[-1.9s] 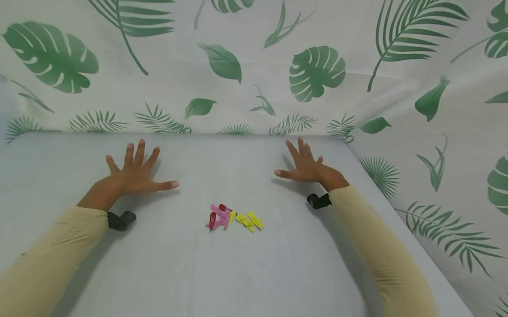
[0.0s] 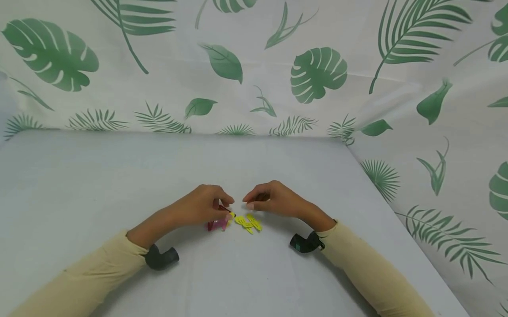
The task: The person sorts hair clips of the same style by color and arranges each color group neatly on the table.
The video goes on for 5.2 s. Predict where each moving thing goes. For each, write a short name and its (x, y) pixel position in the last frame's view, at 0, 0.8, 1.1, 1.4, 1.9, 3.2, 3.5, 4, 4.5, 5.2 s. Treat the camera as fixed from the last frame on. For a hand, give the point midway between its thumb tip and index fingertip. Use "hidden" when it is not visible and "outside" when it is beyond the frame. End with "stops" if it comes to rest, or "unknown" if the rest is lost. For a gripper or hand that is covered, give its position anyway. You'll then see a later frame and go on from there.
yellow snap hair clip: (229, 219) (228, 220) (225, 227) (224, 227) (225, 218) (216, 185) (215, 182) (215, 175) (216, 169) (216, 166)
yellow snap hair clip: (242, 221) (243, 223) (243, 225) (242, 225) (240, 223) (236, 193) (234, 185) (232, 177) (227, 171) (225, 166)
left hand: (240, 209) (240, 221) (240, 224) (240, 219) (238, 210) (227, 178) (226, 175) (225, 168) (226, 162) (225, 160)
right hand: (256, 204) (251, 220) (251, 221) (251, 220) (250, 216) (244, 186) (243, 179) (240, 170) (237, 165) (235, 161)

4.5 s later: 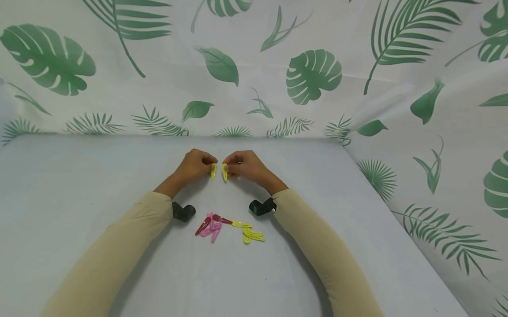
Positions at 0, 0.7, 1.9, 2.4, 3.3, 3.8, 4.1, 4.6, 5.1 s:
right hand: (234, 166) (232, 163) (230, 162) (233, 159) (239, 175) (242, 189) (242, 199) (246, 212) (242, 221)

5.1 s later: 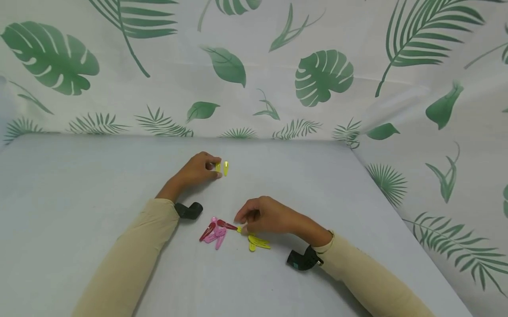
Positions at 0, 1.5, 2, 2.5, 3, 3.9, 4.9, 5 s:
yellow snap hair clip: (245, 231) (248, 222) (248, 207) (248, 189) (243, 182) (240, 170) (234, 168) (234, 168)
right hand: (248, 226) (252, 217) (253, 200) (256, 182) (250, 173) (249, 164) (242, 162) (242, 162)

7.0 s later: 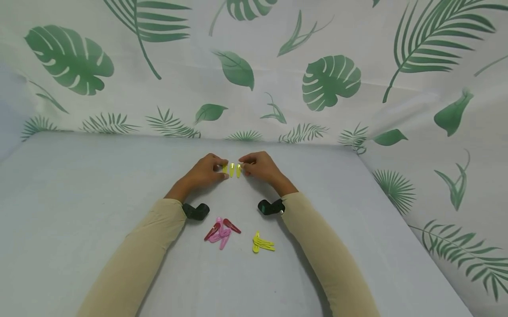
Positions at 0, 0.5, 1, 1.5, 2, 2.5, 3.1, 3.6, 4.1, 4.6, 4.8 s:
yellow snap hair clip: (264, 242) (264, 242) (264, 242) (264, 242) (264, 242) (264, 242) (264, 242) (263, 241) (263, 233) (266, 222) (266, 221)
right hand: (249, 164) (255, 167) (256, 182) (259, 194) (259, 205) (265, 221) (265, 230) (263, 236) (266, 230) (267, 220) (267, 218)

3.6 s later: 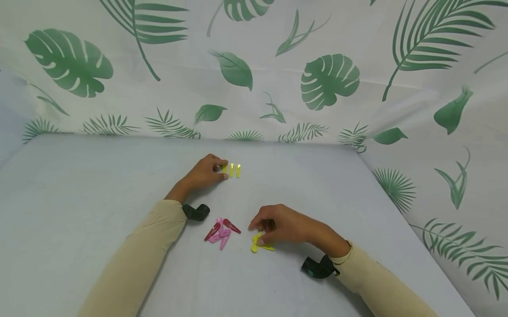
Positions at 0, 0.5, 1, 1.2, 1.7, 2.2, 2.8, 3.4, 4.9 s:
yellow snap hair clip: (263, 241) (263, 233) (266, 222) (266, 221) (265, 212) (261, 200) (256, 191) (254, 186) (251, 173)
right hand: (263, 236) (265, 230) (266, 219) (267, 218) (267, 209) (265, 196) (262, 186) (260, 180) (258, 167)

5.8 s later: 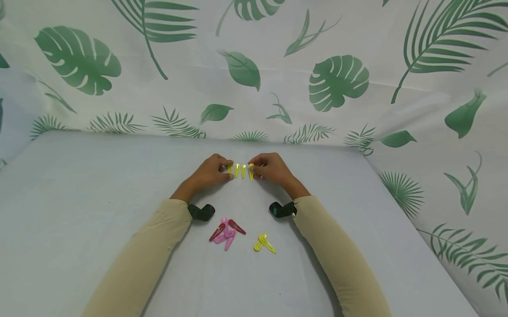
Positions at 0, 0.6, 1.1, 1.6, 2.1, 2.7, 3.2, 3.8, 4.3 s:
right hand: (258, 167) (258, 168) (260, 164) (263, 167) (268, 176) (266, 190) (268, 208) (275, 229) (270, 239)

